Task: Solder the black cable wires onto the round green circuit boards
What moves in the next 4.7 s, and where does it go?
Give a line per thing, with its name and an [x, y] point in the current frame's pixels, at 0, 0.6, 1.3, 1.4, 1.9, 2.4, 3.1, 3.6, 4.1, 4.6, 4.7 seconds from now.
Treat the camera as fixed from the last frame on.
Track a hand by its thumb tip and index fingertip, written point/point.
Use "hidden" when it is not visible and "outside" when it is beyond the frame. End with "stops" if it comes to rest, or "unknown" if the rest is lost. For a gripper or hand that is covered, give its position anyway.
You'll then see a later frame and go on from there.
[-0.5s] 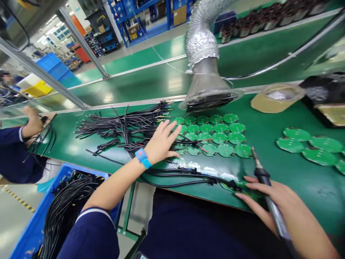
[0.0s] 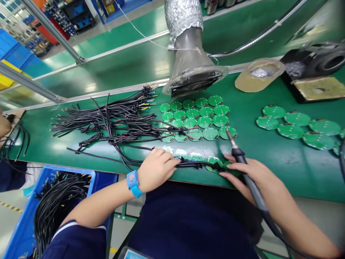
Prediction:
soldering iron: [251, 177] [254, 178] [231, 173] [230, 172] [225, 169] [228, 167] [227, 170] [245, 170] [256, 174] [252, 175] [252, 175]
left hand: [179, 171]/[181, 162] [194, 131]/[192, 126] [170, 148]/[169, 151] [170, 148]/[169, 150] [169, 147]/[168, 150] [169, 149]/[169, 150] [167, 151]/[169, 152] [168, 152]/[167, 153] [168, 132]/[168, 134] [184, 152]/[183, 155] [184, 152]/[182, 155]

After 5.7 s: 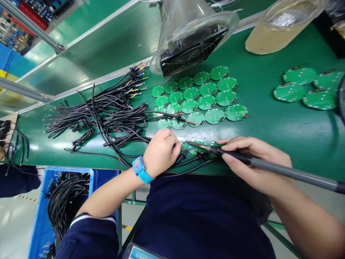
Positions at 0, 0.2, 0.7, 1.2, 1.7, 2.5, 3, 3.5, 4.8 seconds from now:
soldering iron: [261, 164] [260, 163] [291, 163] [304, 167] [308, 165] [306, 162] [301, 161] [307, 159] hidden
left hand: [181, 143]/[179, 147] [180, 141]/[179, 146] [179, 140]/[175, 145] [193, 123]/[188, 123] [194, 125]/[186, 123] [201, 141]/[196, 143] [203, 143]/[196, 144] [202, 143]/[196, 145] [204, 148]/[196, 148]
right hand: [221, 155]/[222, 150] [220, 155]/[222, 150] [253, 152]/[263, 147] [256, 151]/[266, 146] [259, 150]/[265, 147] [256, 153]/[260, 151] [253, 152]/[255, 149] [260, 152]/[264, 149] unknown

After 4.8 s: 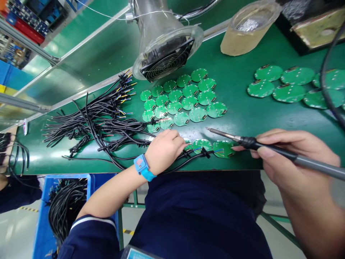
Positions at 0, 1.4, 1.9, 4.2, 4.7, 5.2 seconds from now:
soldering iron: hidden [317, 170] [322, 170] hidden hidden [296, 157]
bunch of black cables with red wire ends: [121, 131] [121, 131] [121, 131] [121, 131] [122, 132] [107, 137]
left hand: [189, 146]/[182, 147] [205, 144]/[201, 147] [203, 143]/[199, 149] [183, 130]/[180, 130] [102, 126]/[104, 127] [31, 123]/[26, 117]

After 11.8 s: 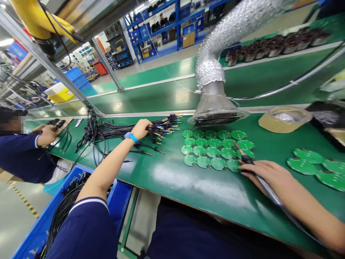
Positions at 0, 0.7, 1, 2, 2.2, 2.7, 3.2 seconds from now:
soldering iron: [261, 181] [322, 223] [327, 226] outside outside [274, 253] [275, 257]
bunch of black cables with blue and yellow wire ends: [137, 131] [152, 144] [161, 153] [171, 149] stops
single black cable: hidden hidden hidden [171, 157] [168, 156] [162, 159] [161, 159]
round green circuit board: [234, 165] [262, 192] stops
right hand: [243, 174]/[237, 168] [281, 198]/[270, 193] [280, 199]/[272, 191] [277, 234]/[280, 228] [264, 235]/[263, 231] [244, 227]/[241, 223] [244, 229]/[241, 225]

